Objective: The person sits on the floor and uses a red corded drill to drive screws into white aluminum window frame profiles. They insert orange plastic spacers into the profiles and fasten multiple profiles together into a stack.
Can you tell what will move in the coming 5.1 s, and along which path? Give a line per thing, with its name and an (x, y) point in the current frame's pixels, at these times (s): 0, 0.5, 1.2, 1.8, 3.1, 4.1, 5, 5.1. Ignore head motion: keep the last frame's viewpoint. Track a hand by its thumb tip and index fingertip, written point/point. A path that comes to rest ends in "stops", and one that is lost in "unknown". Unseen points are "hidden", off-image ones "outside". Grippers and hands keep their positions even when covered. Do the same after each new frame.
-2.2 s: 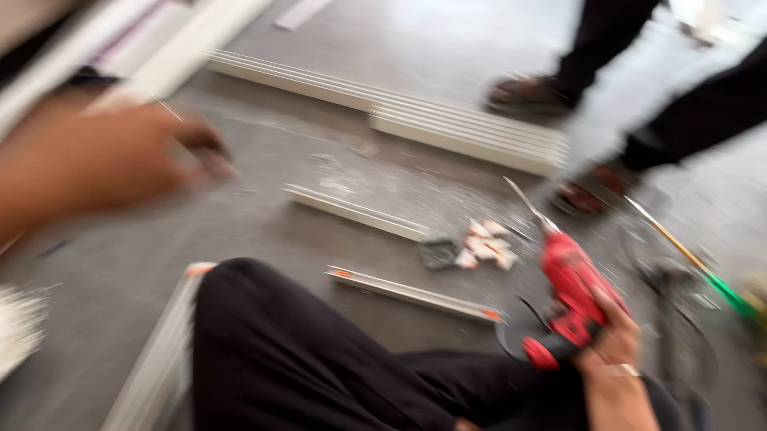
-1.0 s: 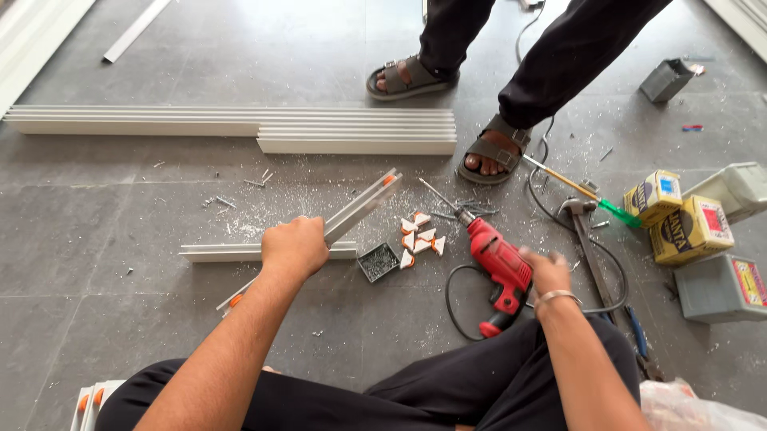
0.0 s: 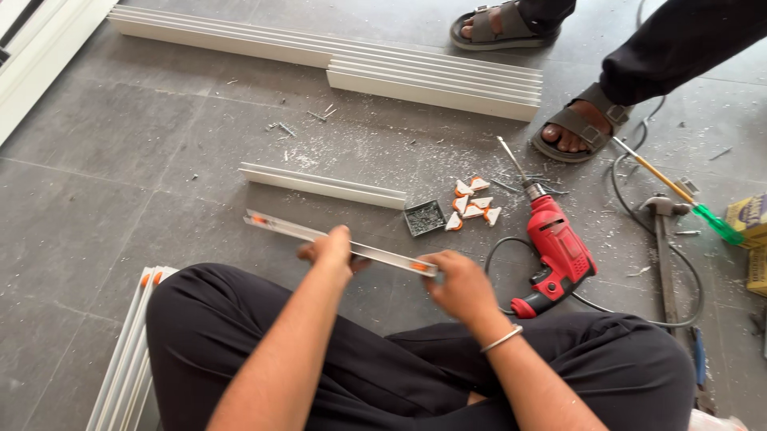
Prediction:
red corded drill: (558, 245) (558, 245) (558, 245) (558, 245) (558, 241) (602, 218) (509, 257) (511, 257)
short white aluminum profile with orange rollers: (342, 244) (362, 262) (347, 256) (349, 254) (357, 251) stops
small metal screw: hidden hidden hidden hidden hidden (380, 175) (348, 159) (350, 158)
left hand: (346, 231)/(317, 243) (373, 253)/(357, 270) (425, 279)/(425, 266) (425, 276)/(427, 267) (405, 219)/(413, 215) (372, 175)/(380, 179) (340, 157)/(349, 155) (342, 157)/(352, 154)
right hand: (424, 276)/(420, 261) (449, 284)/(444, 267) (474, 268)/(474, 263) (414, 219)/(421, 210) (604, 235)/(590, 247) (629, 267)/(585, 218) (535, 283)/(505, 252) (537, 284)/(509, 255)

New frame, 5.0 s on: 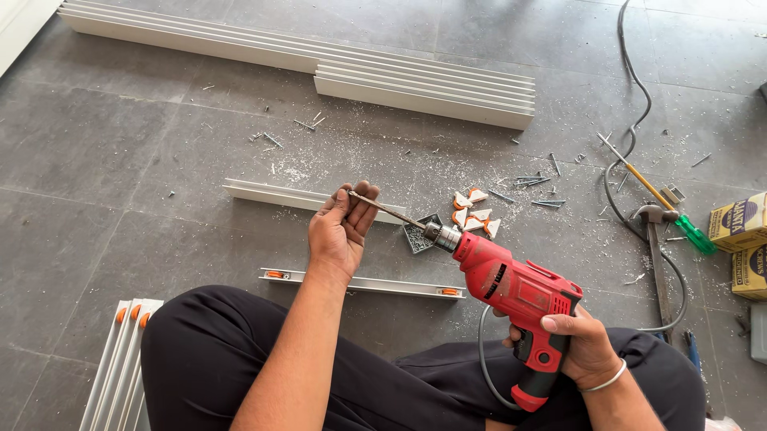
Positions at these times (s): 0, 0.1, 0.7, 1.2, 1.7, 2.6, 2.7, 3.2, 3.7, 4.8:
red corded drill: (518, 291) (520, 291) (653, 294) (568, 289) (521, 272) (500, 269) (500, 270) (502, 268) (495, 267) (447, 259)
small metal screw: (349, 192) (350, 191) (412, 230) hidden hidden hidden hidden hidden hidden hidden
left hand: (340, 190)/(350, 187) (343, 190)/(353, 186) (408, 226)/(415, 225) (426, 304)/(434, 286) (429, 308)/(441, 289) (428, 302)/(442, 290) (428, 301)/(443, 289) (428, 300)/(446, 287) (425, 301)/(445, 285) (433, 298)/(437, 271)
right hand: (549, 322)/(512, 284) (551, 322)/(516, 286) (691, 367)/(654, 275) (617, 356)/(583, 261) (558, 329)/(533, 249) (537, 320)/(502, 258) (542, 321)/(508, 258) (550, 319)/(508, 256) (547, 312)/(502, 259) (503, 301)/(498, 272)

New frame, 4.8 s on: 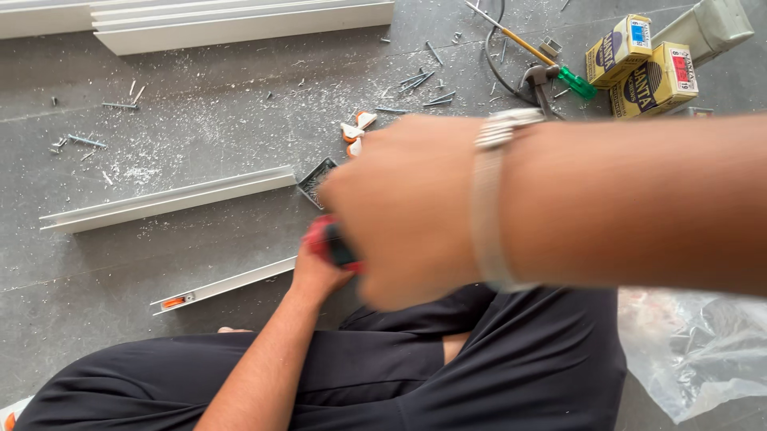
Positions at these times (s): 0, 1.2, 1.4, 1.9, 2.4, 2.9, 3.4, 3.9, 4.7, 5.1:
red corded drill: (328, 243) (403, 232) (395, 232) (408, 236) (412, 230) (414, 231) (416, 233) (413, 229) (500, 151) (476, 136)
short white aluminum profile with orange rollers: (266, 272) (274, 268) (275, 268) (277, 266) (279, 265) (279, 265) (278, 264) (278, 264) (280, 264) (290, 252)
left hand: (359, 247)/(352, 220) (378, 244)/(382, 231) (377, 244)/(382, 230) (375, 242)/(384, 229) (375, 242)/(386, 229) (372, 242)/(387, 228) (368, 243)/(386, 229) (369, 242)/(384, 228) (360, 240)/(370, 213) (286, 263)/(285, 248)
right hand: (400, 269)/(391, 230) (449, 270)/(397, 208) (442, 266)/(388, 209) (467, 255)/(391, 213) (482, 241)/(390, 218) (481, 237)/(394, 220) (497, 229)/(382, 224) (499, 209)/(382, 224) (559, 174)/(443, 127) (494, 152)/(470, 126)

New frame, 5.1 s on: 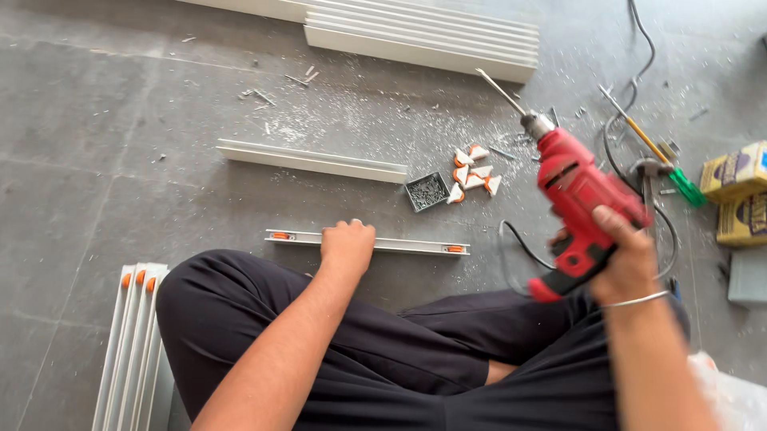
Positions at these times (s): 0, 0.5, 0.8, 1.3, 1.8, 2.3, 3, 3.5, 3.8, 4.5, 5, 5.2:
red corded drill: (584, 198) (572, 200) (571, 202) (562, 198) (550, 200) (565, 202) (603, 192) (578, 198) (569, 199) (568, 199) (561, 200) (553, 200)
short white aluminum profile with orange rollers: (367, 243) (382, 244) (380, 244) (221, 166) (161, 362) (129, 237) (344, 159) (301, 223) (305, 219) (239, 124) (150, 336) (152, 370)
left hand: (361, 251)/(364, 238) (372, 247)/(370, 235) (369, 252)/(369, 237) (198, 193)/(202, 179) (159, 366)/(146, 352) (123, 266)/(122, 246) (368, 164)/(328, 158) (322, 216)/(291, 229) (326, 213)/(295, 223) (256, 137)/(205, 114) (162, 321)/(123, 309) (189, 393)/(158, 384)
right hand: (598, 215)/(579, 188) (590, 210)/(571, 190) (588, 211)/(567, 194) (580, 209)/(561, 193) (567, 210)/(551, 197) (585, 213)/(562, 191) (623, 204)/(593, 183) (597, 206)/(572, 187) (586, 207)/(564, 190) (586, 206)/(565, 188) (577, 206)/(556, 190) (571, 205)/(551, 186)

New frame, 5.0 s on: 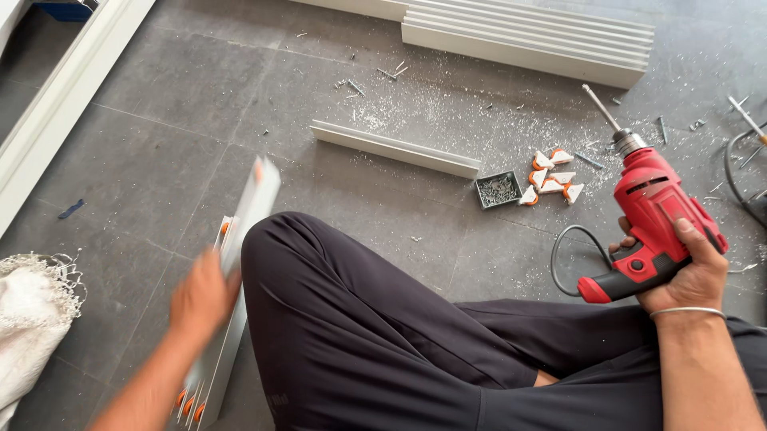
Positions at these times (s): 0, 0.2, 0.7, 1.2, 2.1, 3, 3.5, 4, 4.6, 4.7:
red corded drill: (659, 215) (650, 215) (648, 220) (657, 221) (630, 231) (645, 233) stops
short white aluminum profile with orange rollers: (230, 281) (227, 311) hidden hidden hidden hidden hidden hidden hidden hidden
short white aluminum channel profile: (395, 150) (395, 150) (395, 150) (384, 152) (422, 231) (422, 232) (424, 233) (423, 232) (406, 230) (406, 230)
orange and white plastic roller insert: (529, 196) (529, 196) (529, 196) (529, 196) (529, 196) (543, 236) (528, 249) (512, 247) hidden hidden
orange and white plastic roller insert: (573, 193) (573, 193) (573, 193) (573, 193) (573, 193) (573, 193) (573, 193) (570, 193) (481, 222) (475, 223)
left hand: (241, 270)/(214, 254) (251, 339)/(229, 324) (241, 192)/(227, 178) (403, 159)/(411, 147) (436, 243)/(444, 228) (433, 246)/(452, 228) (434, 246)/(452, 228) (435, 247)/(453, 229) (481, 220)/(481, 208) (471, 223)/(469, 213)
right hand: (680, 224)/(655, 205) (673, 223)/(649, 200) (670, 226)/(648, 206) (684, 221)/(657, 207) (655, 238)/(699, 258) (548, 226)/(546, 220) (538, 245)/(535, 247) (561, 199)/(580, 170) (492, 233)/(491, 222) (483, 232)/(478, 220)

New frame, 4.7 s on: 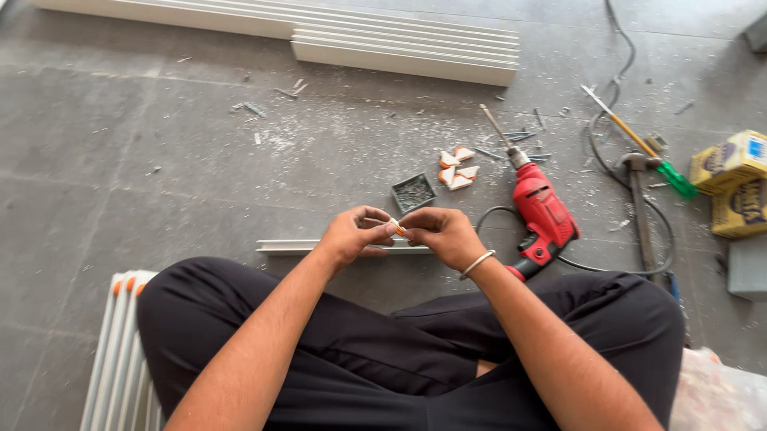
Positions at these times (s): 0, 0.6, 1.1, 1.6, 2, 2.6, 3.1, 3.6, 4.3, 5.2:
red corded drill: (544, 212) (544, 212) (544, 212) (544, 212) (544, 212) (544, 212) (544, 212) (544, 212) (544, 212) (526, 196)
short white aluminum channel profile: (324, 248) (360, 244) (364, 238) (363, 240) (366, 240) (364, 239) (364, 239) (365, 239) (348, 237) (348, 237)
orange and white plastic roller insert: (398, 227) (241, 232) (251, 236) (257, 239) (265, 235) (276, 236) (274, 235) (280, 237) (262, 233) (262, 233)
left hand: (393, 228)/(390, 219) (237, 223)/(242, 226) (251, 230)/(253, 244) (255, 237)/(265, 243) (258, 232)/(271, 234) (289, 241)/(260, 245) (274, 235)/(267, 237) (275, 238)/(272, 240) (364, 225)/(356, 200) (423, 196)/(414, 190)
right hand: (405, 235)/(399, 224) (412, 251)/(410, 234) (414, 249)/(411, 232) (416, 250)/(412, 232) (415, 249)/(412, 232) (414, 250)/(410, 234) (414, 250)/(410, 234) (415, 249)/(411, 234) (532, 193)/(557, 179) (524, 205)/(521, 205)

